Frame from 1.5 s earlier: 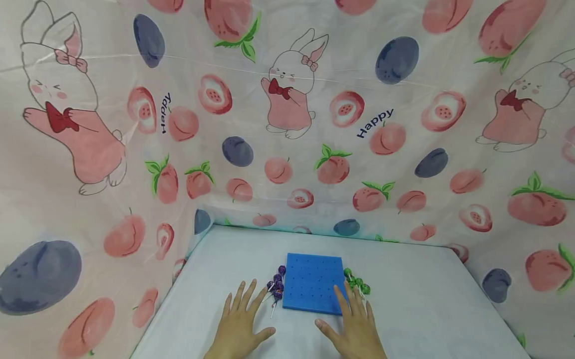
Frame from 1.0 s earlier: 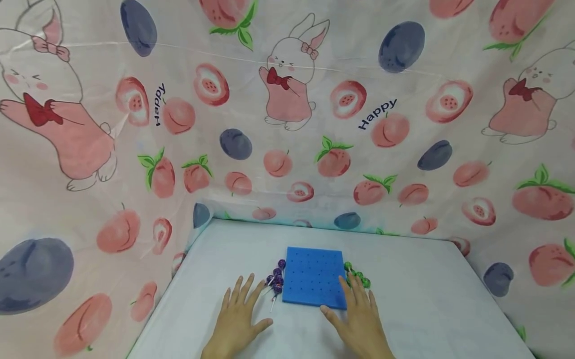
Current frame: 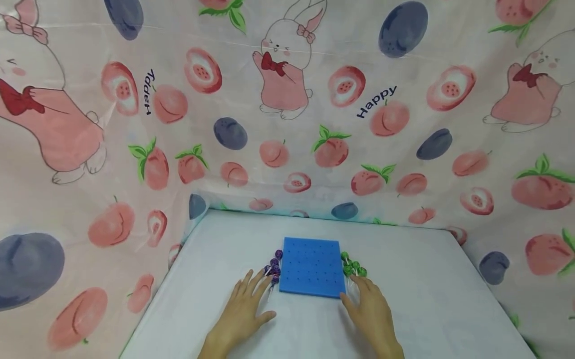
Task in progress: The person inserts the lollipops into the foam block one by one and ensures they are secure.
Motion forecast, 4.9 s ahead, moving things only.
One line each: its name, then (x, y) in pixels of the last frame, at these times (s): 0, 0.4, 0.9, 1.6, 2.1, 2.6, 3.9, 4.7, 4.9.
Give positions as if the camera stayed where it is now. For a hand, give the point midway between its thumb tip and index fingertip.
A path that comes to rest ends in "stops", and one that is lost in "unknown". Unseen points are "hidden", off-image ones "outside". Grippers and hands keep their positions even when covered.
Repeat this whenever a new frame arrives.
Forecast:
green lollipop: (356, 265) (356, 265) (356, 265) (356, 265) (356, 263) (355, 263) (358, 254) (348, 246) (346, 245)
left hand: (274, 293) (275, 291) (281, 293) (291, 299) (290, 300) unknown
right hand: (348, 285) (351, 284) (365, 278) (361, 260) (356, 260) (355, 259) (358, 249) (349, 244) (346, 243)

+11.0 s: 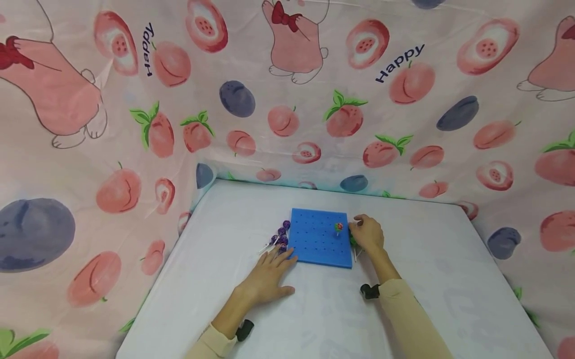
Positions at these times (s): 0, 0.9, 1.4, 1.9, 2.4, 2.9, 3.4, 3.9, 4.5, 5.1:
green lollipop: (351, 226) (351, 225) (353, 224) (355, 219) (355, 217) (353, 217) (349, 217) (344, 222) (338, 228) (336, 229)
right hand: (354, 220) (352, 222) (354, 220) (355, 215) (353, 214) (351, 214) (347, 215) (343, 220) (337, 227) (337, 229)

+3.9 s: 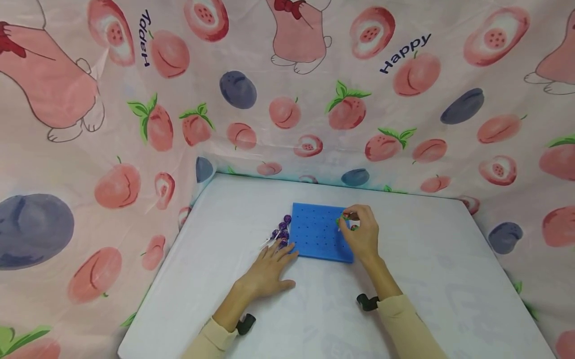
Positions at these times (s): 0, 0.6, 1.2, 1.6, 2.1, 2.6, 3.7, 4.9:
green lollipop: (346, 216) (340, 223) stops
right hand: (345, 215) (339, 222) (339, 224) (338, 224) (338, 225) (336, 227) (336, 228) (357, 219)

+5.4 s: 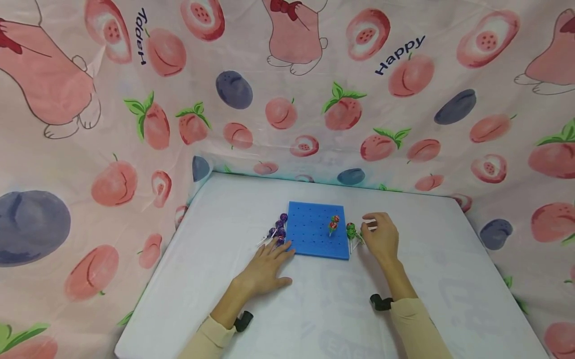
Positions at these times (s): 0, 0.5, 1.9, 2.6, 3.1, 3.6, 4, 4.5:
green lollipop: hidden (364, 236) (365, 236) (366, 235) (370, 231) (376, 222) (369, 218) (357, 217)
right hand: (365, 220) (371, 229) (365, 231) (366, 231) (372, 227) (377, 220) (369, 217) (356, 216)

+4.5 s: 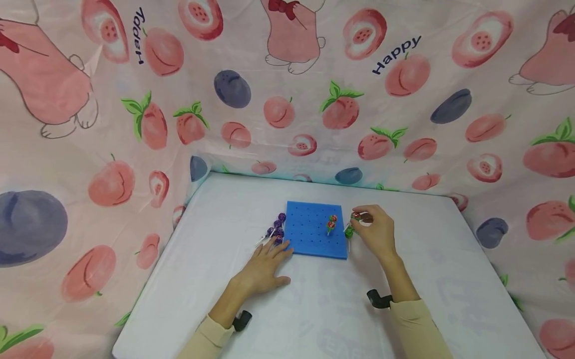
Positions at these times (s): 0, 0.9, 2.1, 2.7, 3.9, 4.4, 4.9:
green lollipop: (355, 216) (346, 219) (342, 223) (341, 225) stops
right hand: (354, 215) (345, 218) (341, 224) (340, 226) (338, 228) (339, 226) (348, 219)

